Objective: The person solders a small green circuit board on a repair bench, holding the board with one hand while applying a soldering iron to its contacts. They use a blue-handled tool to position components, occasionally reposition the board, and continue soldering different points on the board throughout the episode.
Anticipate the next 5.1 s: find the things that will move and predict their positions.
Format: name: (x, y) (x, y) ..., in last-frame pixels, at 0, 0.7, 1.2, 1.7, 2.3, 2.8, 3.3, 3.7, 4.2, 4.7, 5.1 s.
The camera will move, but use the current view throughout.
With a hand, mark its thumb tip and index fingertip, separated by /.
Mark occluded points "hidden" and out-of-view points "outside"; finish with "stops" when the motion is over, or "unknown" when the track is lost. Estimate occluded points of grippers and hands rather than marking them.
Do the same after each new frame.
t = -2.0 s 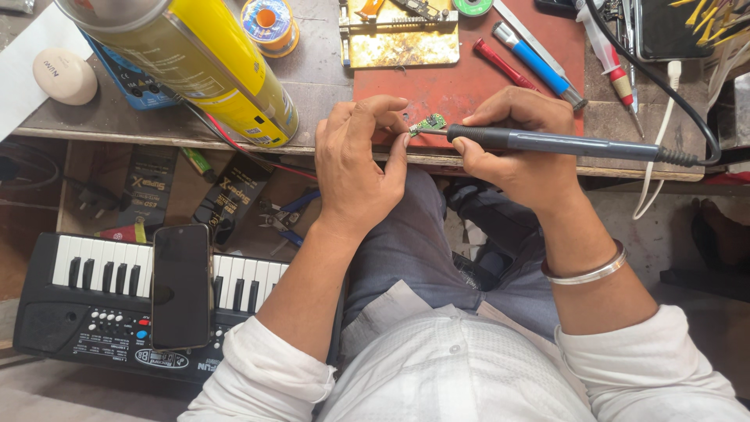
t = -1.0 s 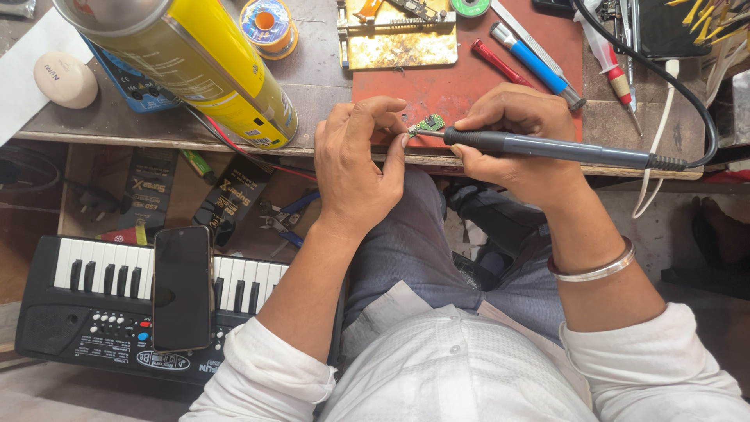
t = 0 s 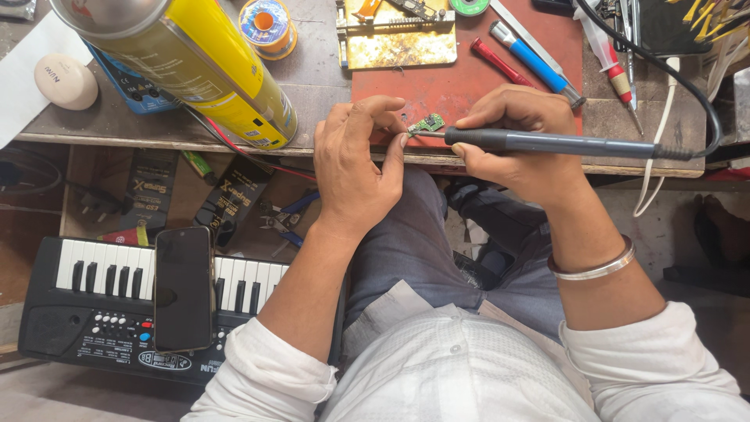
small green circuit board: (427, 124) (422, 122) (421, 122) (421, 122) (420, 119) (418, 119) (418, 121) (417, 122) (422, 123) (419, 133) (412, 135)
left hand: (401, 137)/(399, 102) (397, 137)/(394, 101) (397, 135)/(394, 99) (397, 136)/(394, 101) (395, 134)/(391, 98) (394, 133)/(390, 97) (395, 135)/(391, 99) (393, 137)/(390, 99) (396, 137)/(393, 99) (391, 148)/(390, 111) (386, 145)/(379, 113)
right hand: (462, 143)/(467, 125) (456, 145)/(461, 126) (454, 144)/(461, 125) (454, 143)/(459, 124) (456, 134)/(463, 120) (457, 134)/(462, 119) (452, 140)/(458, 123) (451, 140)/(457, 122) (454, 143)/(460, 125) (454, 148)/(461, 133) (466, 123)/(471, 111)

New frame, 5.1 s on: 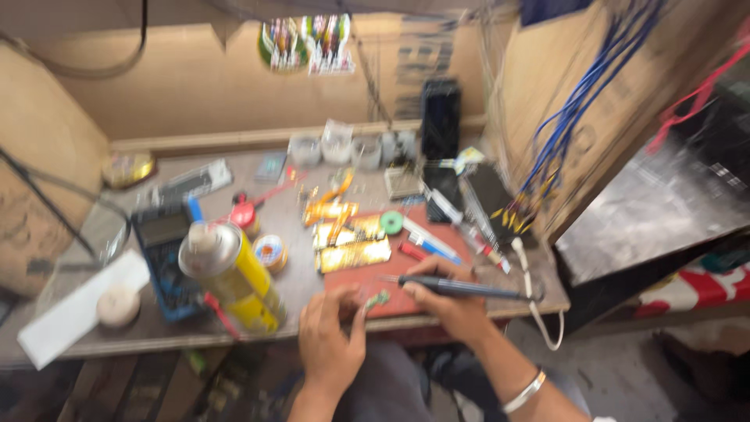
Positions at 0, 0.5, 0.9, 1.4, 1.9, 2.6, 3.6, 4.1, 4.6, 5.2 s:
small green circuit board: (377, 300) (372, 305) (367, 313) (357, 309) (354, 309) (359, 298) (363, 291) stops
gray-blue soldering iron: (457, 287) (449, 245) (434, 191) (413, 169) (400, 178) (444, 300) (439, 309) stops
left hand: (362, 310)/(356, 290) (363, 299)/(353, 279) (356, 316)/(348, 293) (342, 320)/(336, 300) (338, 319)/(332, 298) (345, 310)/(338, 286) (350, 304)/(343, 280) stops
right hand: (410, 288)/(411, 281) (405, 244)/(414, 235) (399, 181)/(399, 166) (382, 160)/(390, 154) (380, 174)/(384, 162) (404, 293)/(401, 283) (403, 310)/(401, 295) stops

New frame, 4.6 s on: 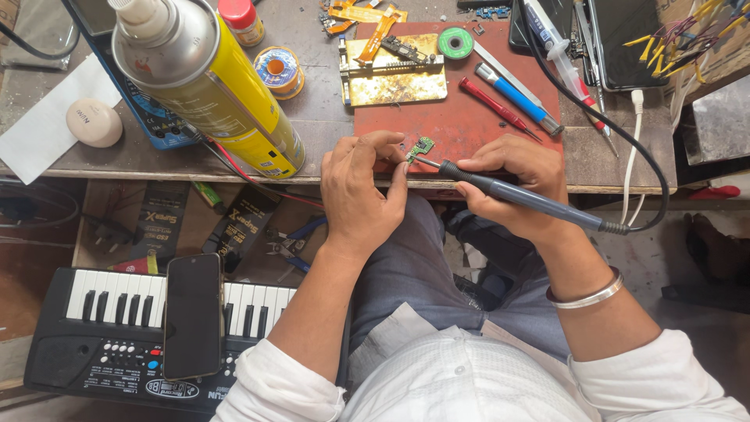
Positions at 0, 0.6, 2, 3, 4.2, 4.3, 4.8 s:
gray-blue soldering iron: (513, 193) (520, 192) (514, 193) (513, 199) (519, 191) (519, 190) (528, 181)
right hand: (462, 186)/(466, 164) (466, 186)/(469, 164) (460, 186)/(465, 165) (463, 191)/(459, 171) (463, 183)/(464, 163) (464, 183)/(466, 162) (473, 174)/(479, 154)

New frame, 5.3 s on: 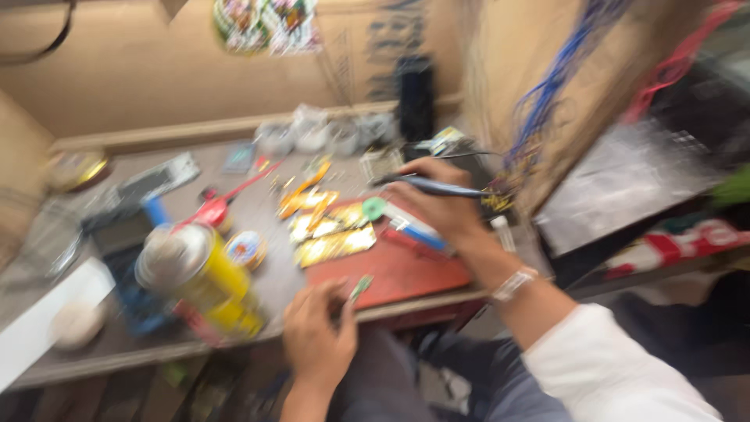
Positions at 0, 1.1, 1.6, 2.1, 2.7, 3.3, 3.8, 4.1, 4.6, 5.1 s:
small green circuit board: (360, 288) hidden hidden hidden (384, 297) (428, 352) (415, 352) (387, 321) (367, 277) (367, 277)
gray-blue soldering iron: (431, 186) (388, 144) (383, 156) (387, 166) (454, 289) (485, 328) (479, 326) (449, 299) (426, 263) (429, 256)
right hand: (392, 187)/(399, 174) (371, 143)/(373, 133) (373, 157)/(363, 144) (370, 165)/(365, 150) (431, 288)/(429, 270) (463, 332)/(454, 309) (448, 331)/(441, 306) (422, 303)/(418, 280) (403, 266)/(401, 250) (407, 261)/(403, 244)

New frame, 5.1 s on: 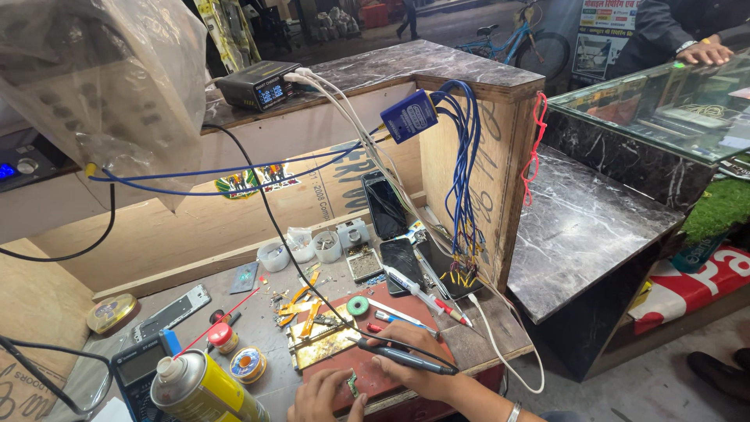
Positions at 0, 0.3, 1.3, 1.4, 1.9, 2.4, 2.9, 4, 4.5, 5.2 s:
small green circuit board: (352, 384) (346, 387) (327, 397) (327, 397) (326, 391) (315, 392) (345, 381) (340, 383) (344, 380) (342, 371)
left hand: (369, 391)/(351, 360) (364, 395)/(361, 374) (334, 416)/(327, 374) (333, 416)/(325, 375) (335, 408)/(315, 376) (315, 398)/(314, 366) (338, 388)/(330, 375) (335, 398)/(324, 376) (336, 389)/(327, 370) (351, 384)/(347, 358)
right hand: (378, 363)/(374, 346) (373, 363)/(371, 348) (362, 362)/(360, 344) (362, 362)/(361, 344) (364, 363)/(363, 344) (373, 358)/(371, 340) (384, 357)/(381, 340) stops

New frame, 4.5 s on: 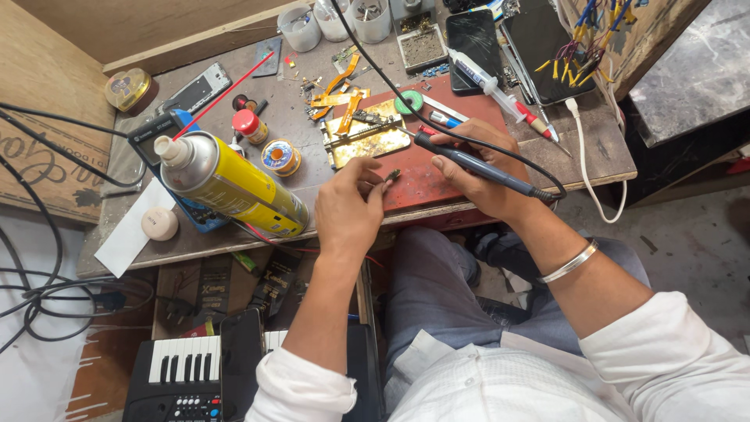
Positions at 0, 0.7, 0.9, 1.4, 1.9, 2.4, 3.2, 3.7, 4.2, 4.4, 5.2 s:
small green circuit board: (390, 177) (389, 168) (393, 175) (383, 184) (369, 186) (380, 188) (391, 254) (394, 230) (395, 214) (402, 210) (400, 194)
gray-blue soldering iron: (472, 164) (473, 163) (475, 161) (467, 159) (460, 174) (460, 168) (473, 230) (474, 208) (473, 188) (487, 183) (498, 189)
left hand: (381, 185)/(372, 166) (398, 182)/(396, 155) (398, 182)/(397, 164) (381, 191)/(372, 171) (367, 193)/(356, 182) (400, 168)/(388, 148) (397, 238)/(387, 222) (392, 215)/(390, 203) (388, 212)/(385, 204) (392, 214)/(387, 209) (390, 200)/(389, 189)
right hand: (437, 159)/(436, 140) (438, 158)/(438, 139) (440, 157)/(440, 138) (431, 158)/(431, 138) (424, 176)/(430, 159) (421, 167)/(426, 156) (421, 231)/(431, 209) (428, 210)/(435, 192) (436, 192)/(438, 177) (444, 188)/(441, 175) (443, 193)/(441, 184)

